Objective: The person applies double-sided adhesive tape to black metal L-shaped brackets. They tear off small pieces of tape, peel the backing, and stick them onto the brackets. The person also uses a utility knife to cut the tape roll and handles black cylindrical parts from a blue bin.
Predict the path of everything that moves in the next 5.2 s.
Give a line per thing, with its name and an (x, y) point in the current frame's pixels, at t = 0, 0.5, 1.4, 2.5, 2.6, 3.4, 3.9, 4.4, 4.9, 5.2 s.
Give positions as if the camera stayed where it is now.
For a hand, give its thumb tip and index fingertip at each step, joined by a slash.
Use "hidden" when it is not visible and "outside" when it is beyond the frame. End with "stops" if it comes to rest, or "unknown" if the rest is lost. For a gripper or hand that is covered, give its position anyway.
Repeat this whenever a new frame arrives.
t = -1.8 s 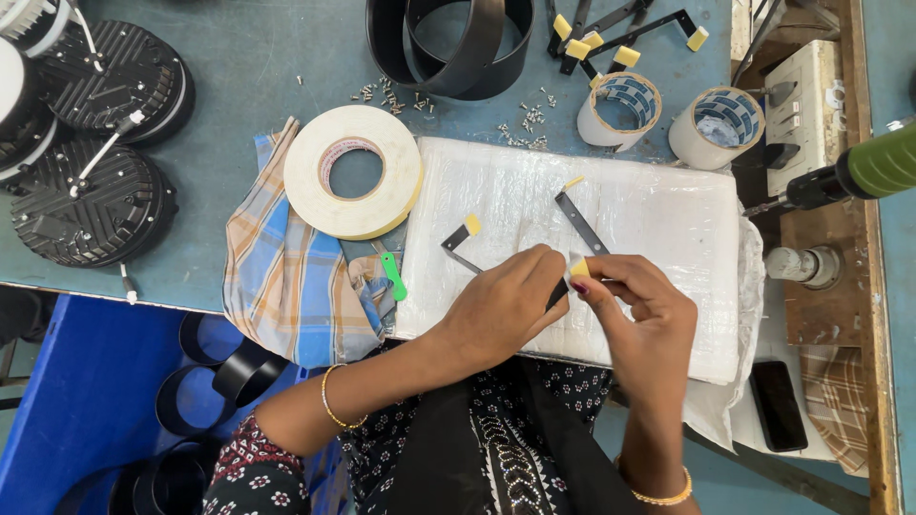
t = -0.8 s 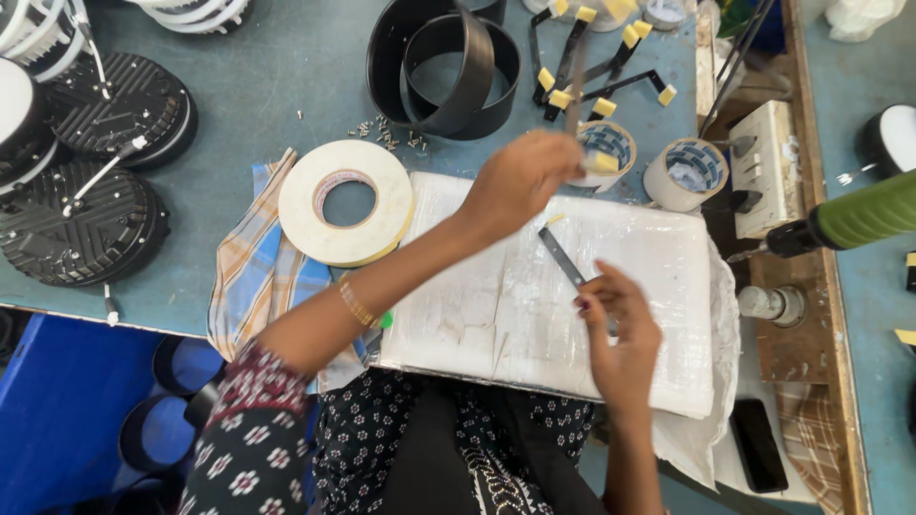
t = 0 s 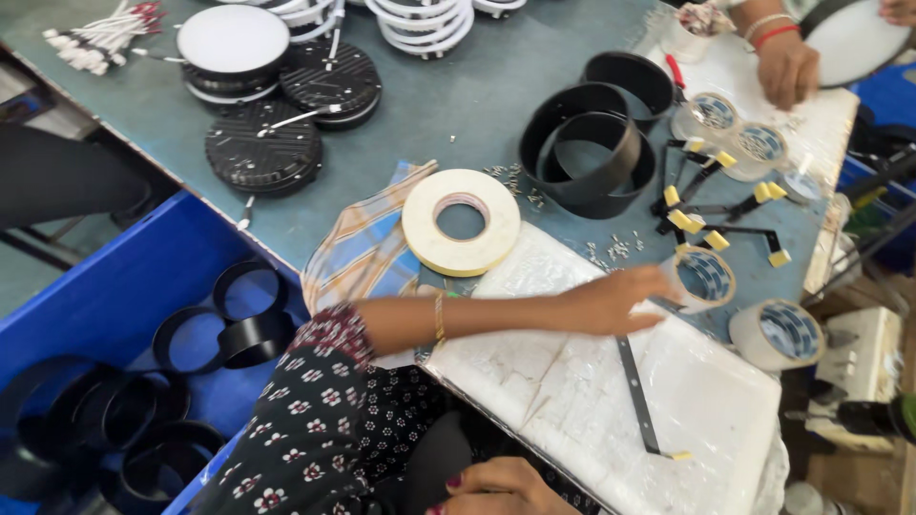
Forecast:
black metal bracket with taped ends: (634, 386) (634, 386) (591, 371) (559, 392) (556, 378) (570, 400) (569, 388) (578, 387) (586, 396) (582, 393)
left hand: (658, 320)/(676, 297) (601, 371)/(637, 328) (570, 324)/(586, 312) (573, 412)/(597, 342) (569, 394)/(584, 338) (580, 381)/(566, 408) (613, 400)/(613, 398) (625, 393)/(620, 412) (629, 418)/(634, 413) (619, 415)/(627, 405)
right hand: outside/(468, 504) outside/(418, 508) outside (609, 408)/(611, 395) (591, 412)/(595, 394) (604, 415)/(615, 405) (638, 419)/(642, 419) (655, 421)/(667, 413) (672, 417)/(683, 420) (679, 413)/(678, 414)

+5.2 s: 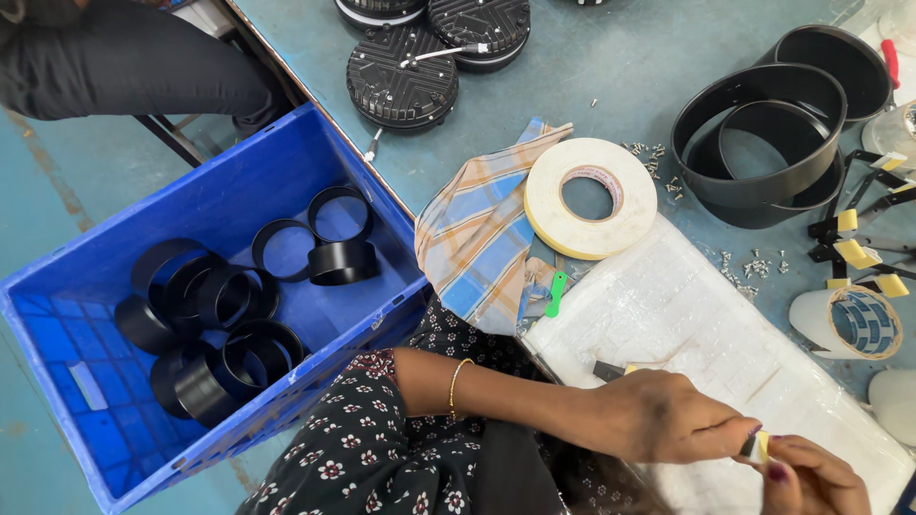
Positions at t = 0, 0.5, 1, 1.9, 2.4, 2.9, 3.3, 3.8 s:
black metal bracket with taped ends: (677, 408) (675, 404) (673, 398) (653, 332) (658, 344) (659, 366) (682, 366) (685, 390)
left hand: (731, 448)/(738, 438) (731, 430)/(720, 439) (722, 455)/(722, 447) (639, 284)/(613, 328) (673, 313)/(645, 357) (685, 339)/(653, 380) (670, 332)/(631, 377) (666, 353)/(627, 393)
right hand: (778, 455)/(773, 455) (811, 447)/(786, 439) (787, 456)/(771, 458) (699, 420)/(701, 409) (631, 384)/(636, 375) (617, 381)/(630, 390) (655, 400)/(658, 394) (646, 391)/(640, 386)

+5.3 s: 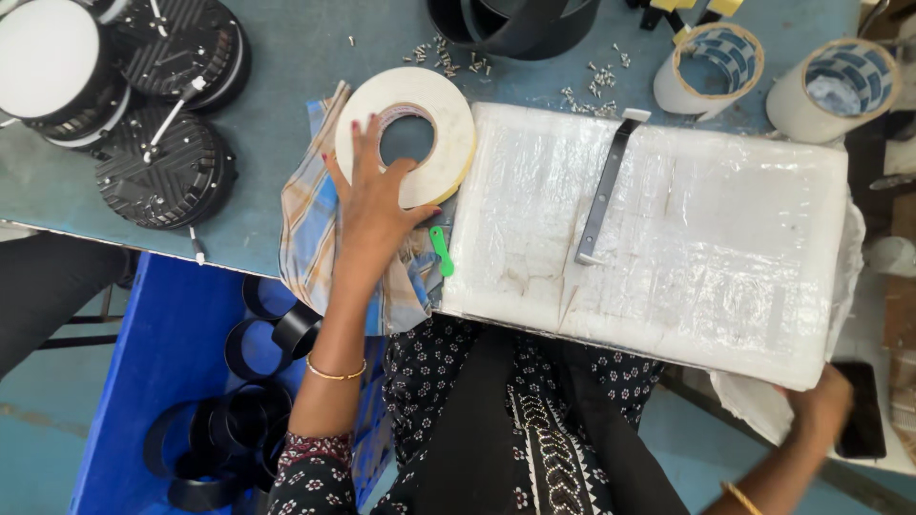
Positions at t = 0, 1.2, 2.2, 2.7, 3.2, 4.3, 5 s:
roll of double-sided foam tape: (405, 137) (545, 241) (336, 178) (300, 184) (496, 226) (495, 235) (478, 231)
green-handled utility knife: (441, 249) (441, 249) (441, 249) (463, 218) (623, 269) (585, 271) (642, 295)
left hand: (438, 214)/(412, 162) (582, 284)/(551, 250) (367, 242)/(385, 171) (357, 247)/(361, 200) (534, 299)/(525, 236) (543, 312)/(529, 246) (494, 232)/(517, 227)
right hand: (800, 351)/(809, 353) (637, 270)/(646, 265) (504, 231)/(512, 208) (474, 219)/(476, 212) (631, 260)/(619, 266) (593, 268)/(602, 280) (633, 273)/(621, 282)

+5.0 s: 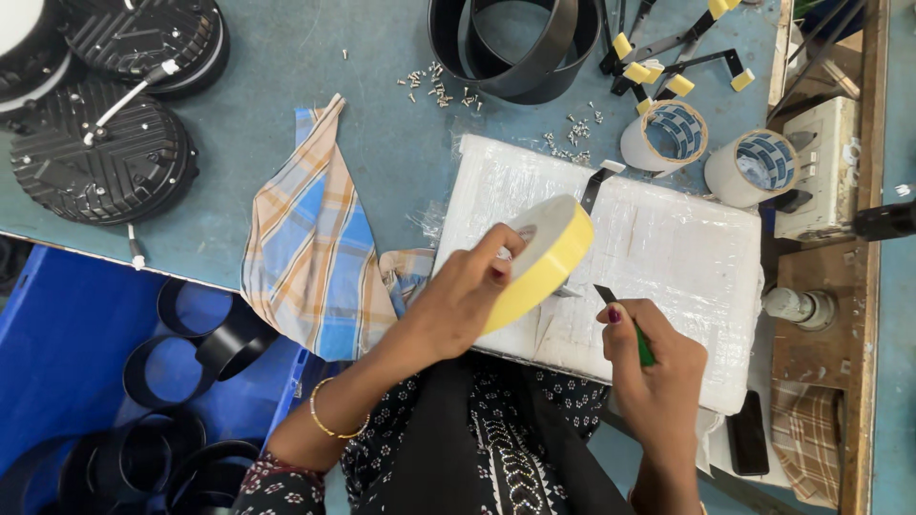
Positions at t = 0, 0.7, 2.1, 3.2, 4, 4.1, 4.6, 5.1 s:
roll of double-sided foam tape: (530, 265) (537, 269) (550, 272) (505, 200) (537, 273) (538, 273) (548, 268) (545, 276)
green-handled utility knife: (630, 329) (603, 312) (643, 303) (597, 343) (620, 311) (621, 310) (629, 338) (638, 311)
left hand: (508, 264)/(512, 259) (571, 294)/(542, 257) (559, 346)/(556, 265) (528, 271)/(521, 228) (581, 309)/(551, 274) (585, 310)/(552, 272) (558, 257)/(550, 247) (571, 308)/(563, 254)
right hand: (610, 308)/(597, 316) (592, 298)/(595, 310) (634, 280)/(625, 299) (597, 320)/(597, 332) (597, 288)/(602, 297) (601, 288)/(605, 299) (595, 318)/(600, 334) (641, 300)/(621, 313)

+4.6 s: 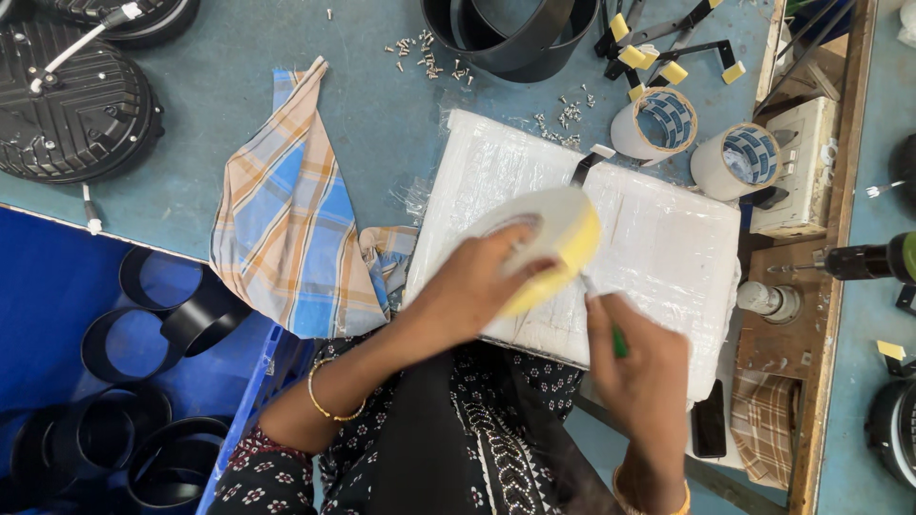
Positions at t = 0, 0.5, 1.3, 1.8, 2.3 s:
green-handled utility knife: (610, 323) (620, 295) (615, 284) (626, 298) (624, 292)
left hand: (544, 239)/(536, 230) (554, 291)/(547, 237) (540, 337)/(548, 284) (542, 339)/(544, 291) (536, 337)/(540, 289)
right hand: (576, 302)/(579, 318) (622, 287)/(602, 299) (607, 273)/(601, 294) (605, 275)/(609, 292) (601, 272)/(603, 287)

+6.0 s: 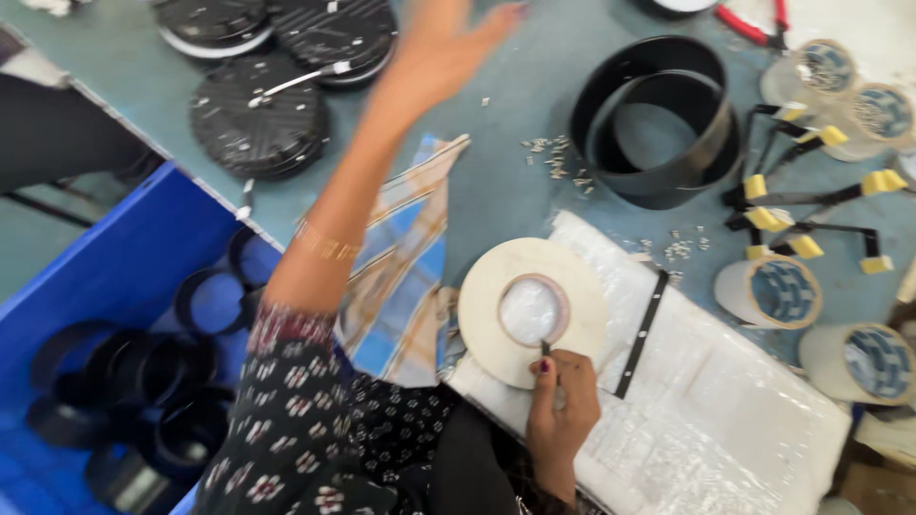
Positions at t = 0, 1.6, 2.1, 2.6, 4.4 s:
round black ribbed light housing: (259, 116) outside outside hidden hidden
left hand: (457, 25)/outside outside outside unknown

